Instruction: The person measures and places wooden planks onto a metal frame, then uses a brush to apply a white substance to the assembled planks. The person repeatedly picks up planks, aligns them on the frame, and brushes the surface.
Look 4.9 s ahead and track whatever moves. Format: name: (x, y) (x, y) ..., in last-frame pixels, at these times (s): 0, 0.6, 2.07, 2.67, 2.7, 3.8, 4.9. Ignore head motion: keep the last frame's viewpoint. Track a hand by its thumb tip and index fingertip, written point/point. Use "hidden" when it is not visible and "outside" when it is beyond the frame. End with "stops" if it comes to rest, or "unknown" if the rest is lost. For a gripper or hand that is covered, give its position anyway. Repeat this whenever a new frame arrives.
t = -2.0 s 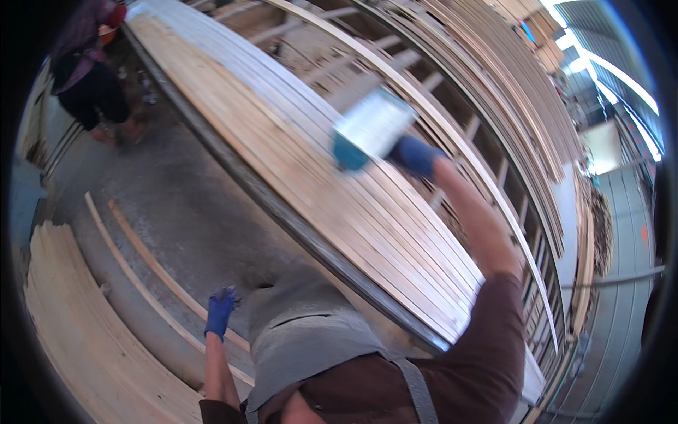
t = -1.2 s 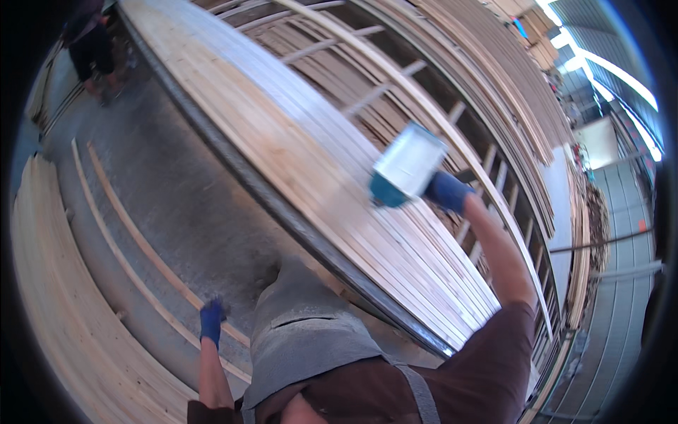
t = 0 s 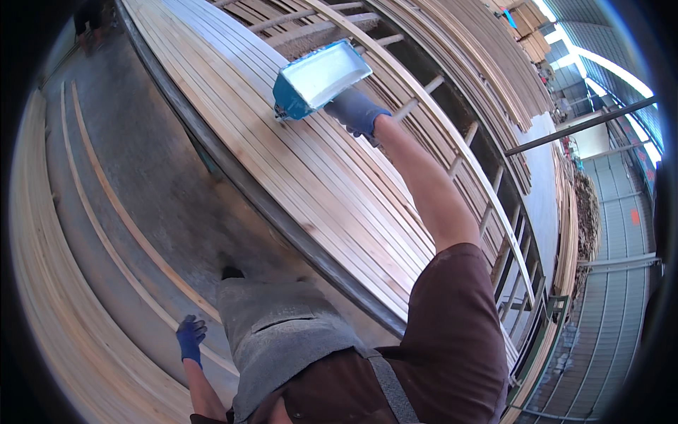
teal glue applicator with open hopper: (320, 81) (485, 269) (517, 342) (523, 363) (521, 364) (510, 367) (489, 362)
left hand: (189, 316)/(195, 317) (295, 372)/(298, 370) (408, 415)/(408, 412) (421, 412)/(420, 412) (422, 413)/(420, 413) (417, 416)/(416, 416) (399, 419)/(399, 416)
right hand: (329, 106)/(331, 105) (484, 286)/(483, 269) (515, 349)/(513, 346) (520, 370)/(521, 365) (519, 371)/(520, 366) (509, 372)/(511, 366) (487, 365)/(484, 360)

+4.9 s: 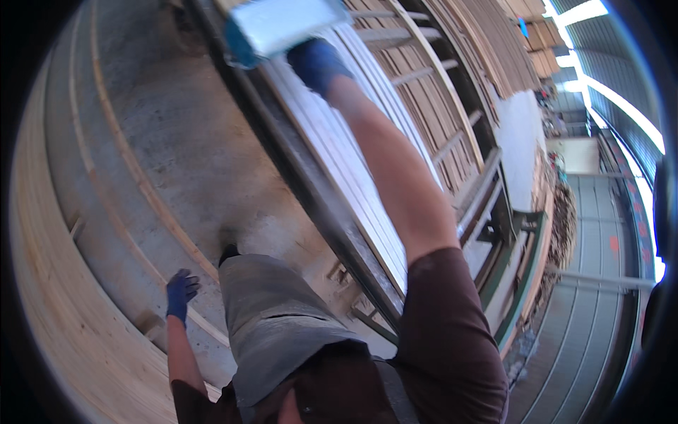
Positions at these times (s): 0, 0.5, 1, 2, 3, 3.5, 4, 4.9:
teal glue applicator with open hopper: (284, 25) (407, 251) (445, 273) (414, 156) hidden outside (275, 69) outside
left hand: (183, 270)/(190, 270) (209, 295)/(215, 299) (218, 296)/(223, 300) (179, 303)/(187, 307) (101, 131)/(106, 138) unknown
right hand: (291, 51)/(291, 52) (410, 267)/(409, 255) (443, 290)/(443, 284) (420, 186)/(418, 180) unknown

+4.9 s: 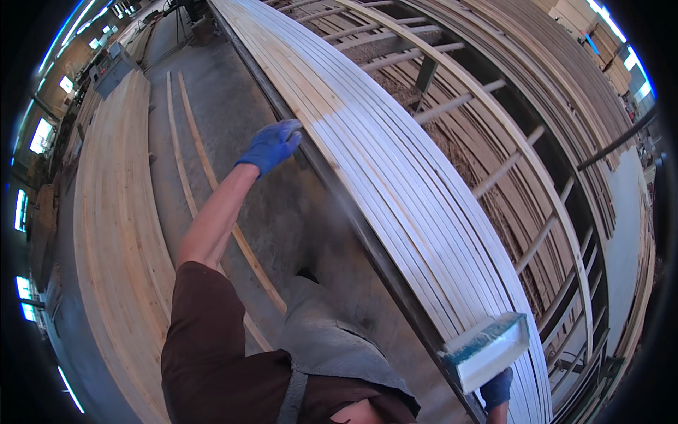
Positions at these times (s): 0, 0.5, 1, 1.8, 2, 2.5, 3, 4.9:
teal glue applicator with open hopper: (486, 352) (387, 184) (395, 224) (477, 353) (440, 263) (486, 360) (484, 361) (239, 4)
left hand: (299, 134)/(298, 124) (313, 114)/(320, 108) (307, 109)/(317, 107) (311, 112)/(321, 111) (311, 117)/(323, 114) (303, 111)/(310, 110) (298, 110)/(304, 107) (182, 185)/(188, 184)
right hand: (481, 367)/(488, 355) (392, 210)/(395, 207) (392, 254)/(397, 260) (452, 362)/(461, 355) (421, 288)/(423, 285) (469, 374)/(475, 369) (467, 375)/(474, 368) (241, 9)/(243, 9)

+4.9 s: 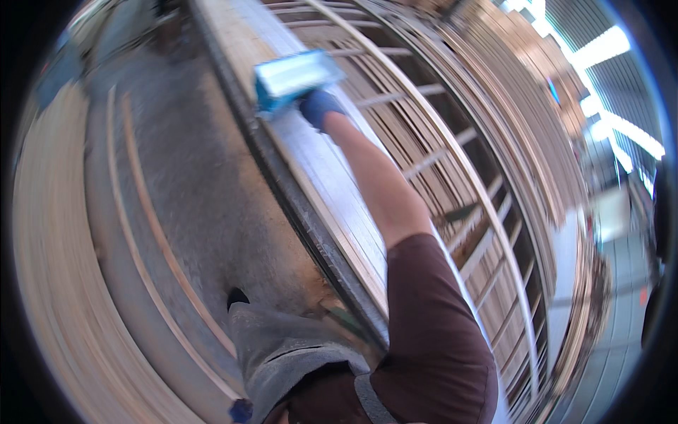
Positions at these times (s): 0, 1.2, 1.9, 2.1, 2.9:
teal glue applicator with open hopper: (295, 81) (468, 410) (389, 152) (333, 77) (333, 76)
left hand: (231, 394)/(240, 392) (237, 305)/(240, 309) (175, 296)/(181, 299) (155, 248)/(161, 250) (142, 144)/(144, 150)
right hand: (300, 100)/(300, 96) (461, 421)/(463, 418) (390, 170)/(390, 164) (336, 91)/(334, 87) (319, 88)/(325, 84)

